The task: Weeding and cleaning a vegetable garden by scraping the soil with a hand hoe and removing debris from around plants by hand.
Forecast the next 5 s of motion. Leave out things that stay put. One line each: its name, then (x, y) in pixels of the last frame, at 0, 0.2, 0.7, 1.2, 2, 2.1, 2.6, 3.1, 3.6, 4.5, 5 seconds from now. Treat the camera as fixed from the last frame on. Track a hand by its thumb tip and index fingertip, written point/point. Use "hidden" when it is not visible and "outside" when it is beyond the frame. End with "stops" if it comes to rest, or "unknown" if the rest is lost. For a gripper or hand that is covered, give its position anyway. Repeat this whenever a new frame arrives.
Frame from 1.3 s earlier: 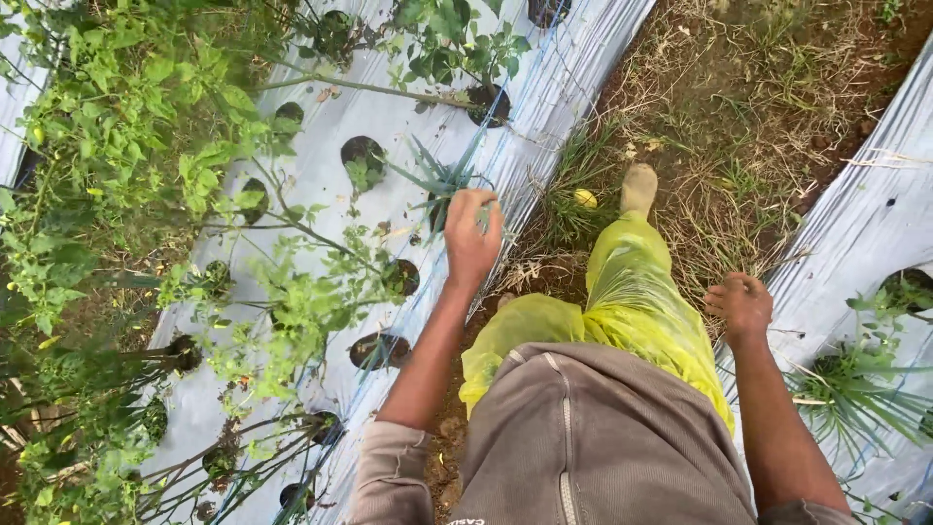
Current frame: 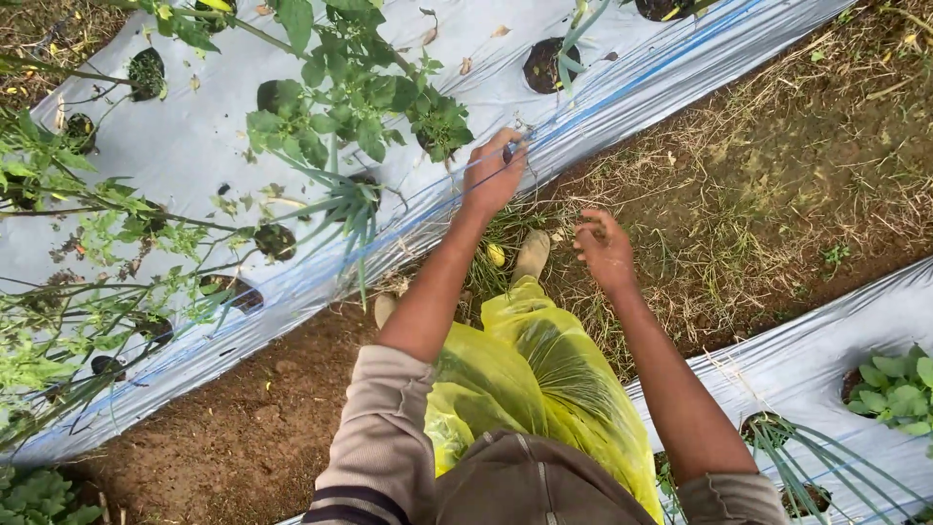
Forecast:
thin dry vine strand: hidden hidden (540, 156) (585, 214) (571, 229) (588, 246) (660, 323) (549, 443) outside outside outside
left hand: (525, 153)/(524, 142) (525, 155)/(528, 153) (529, 159)/(531, 168) (533, 165)/(532, 173) (548, 168)/(550, 172) (550, 176)/(550, 177) (640, 355)/(642, 265) (515, 412)/(515, 402) (345, 510)/(345, 496) outside outside
right hand: (580, 232)/(583, 214) (544, 165)/(555, 134) (548, 167)/(540, 174) (634, 206)/(621, 203) (580, 240)/(565, 240) (603, 259)/(587, 260) (673, 337)/(648, 337) (578, 503)/(561, 483) outside outside outside

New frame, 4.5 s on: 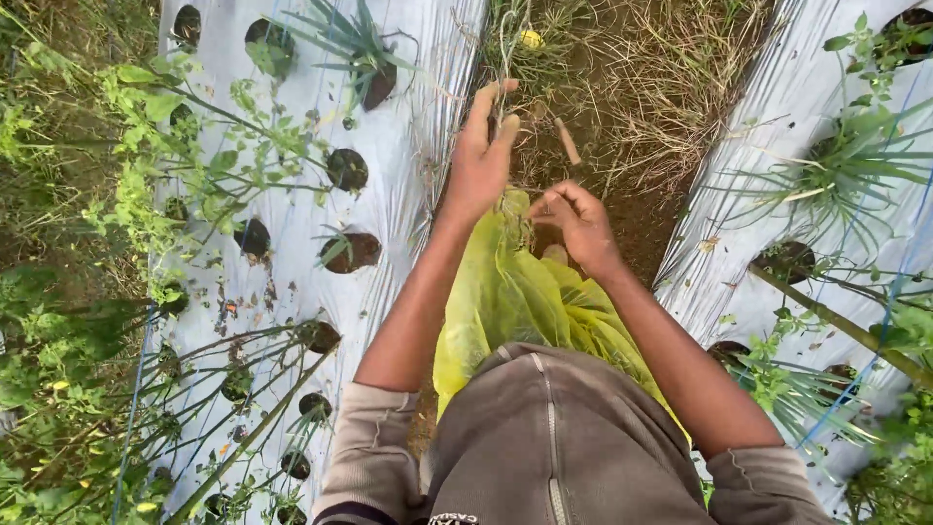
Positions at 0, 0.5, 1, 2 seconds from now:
thin dry vine strand: (503, 102) (535, 182) (498, 160) hidden
left hand: (510, 121)/(512, 86) (528, 223)/(520, 210) (485, 202)/(473, 191) (512, 367)/(498, 369)
right hand: (547, 197)/(537, 206) (530, 226)/(524, 233) (577, 258)/(578, 245) (561, 379)/(583, 366)

